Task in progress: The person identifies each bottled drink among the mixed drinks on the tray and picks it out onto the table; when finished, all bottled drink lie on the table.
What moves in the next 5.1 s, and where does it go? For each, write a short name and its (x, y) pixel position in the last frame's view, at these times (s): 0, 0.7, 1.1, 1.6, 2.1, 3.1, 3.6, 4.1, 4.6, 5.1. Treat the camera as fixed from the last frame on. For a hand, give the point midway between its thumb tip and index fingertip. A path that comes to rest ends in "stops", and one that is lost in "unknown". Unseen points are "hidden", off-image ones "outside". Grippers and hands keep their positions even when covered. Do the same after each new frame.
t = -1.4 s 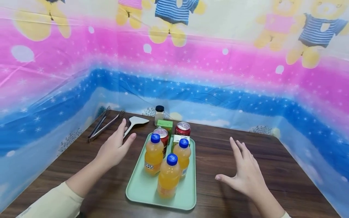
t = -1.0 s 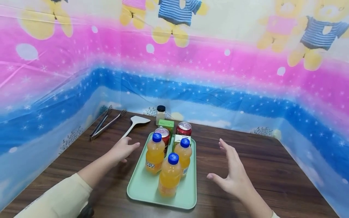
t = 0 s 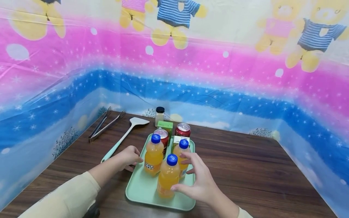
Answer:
orange soda bottle with blue cap: (168, 177) (169, 177) (169, 177) (169, 177) (174, 177) (212, 160) (215, 147) (214, 139) (212, 138) (211, 140)
right hand: (174, 165) (163, 166) (163, 165) (164, 166) (168, 166) (207, 151) (211, 137) (210, 129) (208, 129) (208, 131)

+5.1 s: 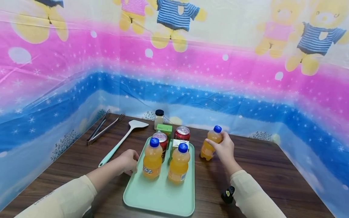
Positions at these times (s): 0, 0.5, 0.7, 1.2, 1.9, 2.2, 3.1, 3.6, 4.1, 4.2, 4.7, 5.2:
right hand: (208, 134) (206, 135) (206, 135) (207, 135) (213, 141) (214, 143) (205, 147) (199, 148) (194, 148) (193, 149) (187, 152) (182, 155)

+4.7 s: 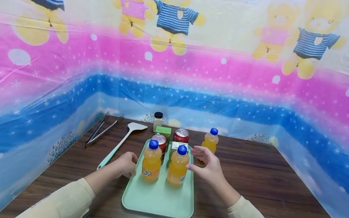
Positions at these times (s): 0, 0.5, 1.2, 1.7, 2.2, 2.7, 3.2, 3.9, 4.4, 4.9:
orange soda bottle with blue cap: (178, 166) (178, 166) (178, 166) (178, 166) (178, 166) (178, 168) (179, 170) (180, 176) (186, 178) (193, 177)
right hand: (186, 154) (181, 157) (176, 157) (175, 157) (175, 156) (175, 157) (176, 158) (178, 165) (185, 167) (192, 165)

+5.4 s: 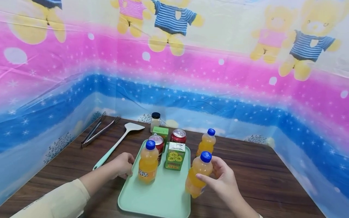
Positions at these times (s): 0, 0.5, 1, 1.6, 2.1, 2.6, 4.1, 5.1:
orange soda bottle with blue cap: (198, 175) (204, 171) (208, 168) stops
right hand: (196, 163) (202, 159) (205, 155) (206, 153) (205, 153) (205, 154) (215, 151) (201, 148)

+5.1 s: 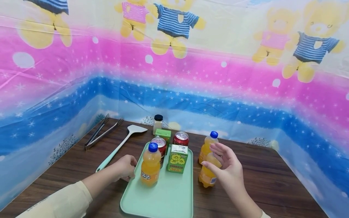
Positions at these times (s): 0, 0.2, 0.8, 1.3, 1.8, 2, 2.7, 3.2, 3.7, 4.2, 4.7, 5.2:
orange soda bottle with blue cap: (151, 165) (151, 165) (151, 165) (151, 165) (151, 165) (151, 165) (151, 164) (151, 164) (151, 165) (153, 166) (157, 170) (165, 173)
right hand: (204, 150) (197, 151) (182, 154) (174, 154) (164, 154) (160, 154) (153, 154) (150, 154) (150, 153) (152, 154) (158, 158) (165, 161)

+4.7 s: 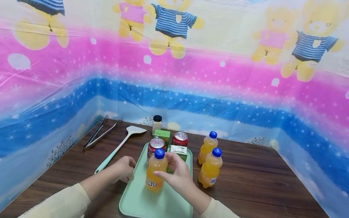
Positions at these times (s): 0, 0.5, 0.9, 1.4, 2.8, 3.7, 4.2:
orange soda bottle with blue cap: (156, 171) (164, 174) (168, 176) (176, 179) (207, 189) (214, 197) (214, 198)
right hand: (157, 159) (164, 162) (168, 164) (176, 166) (207, 176) (214, 183) (214, 184)

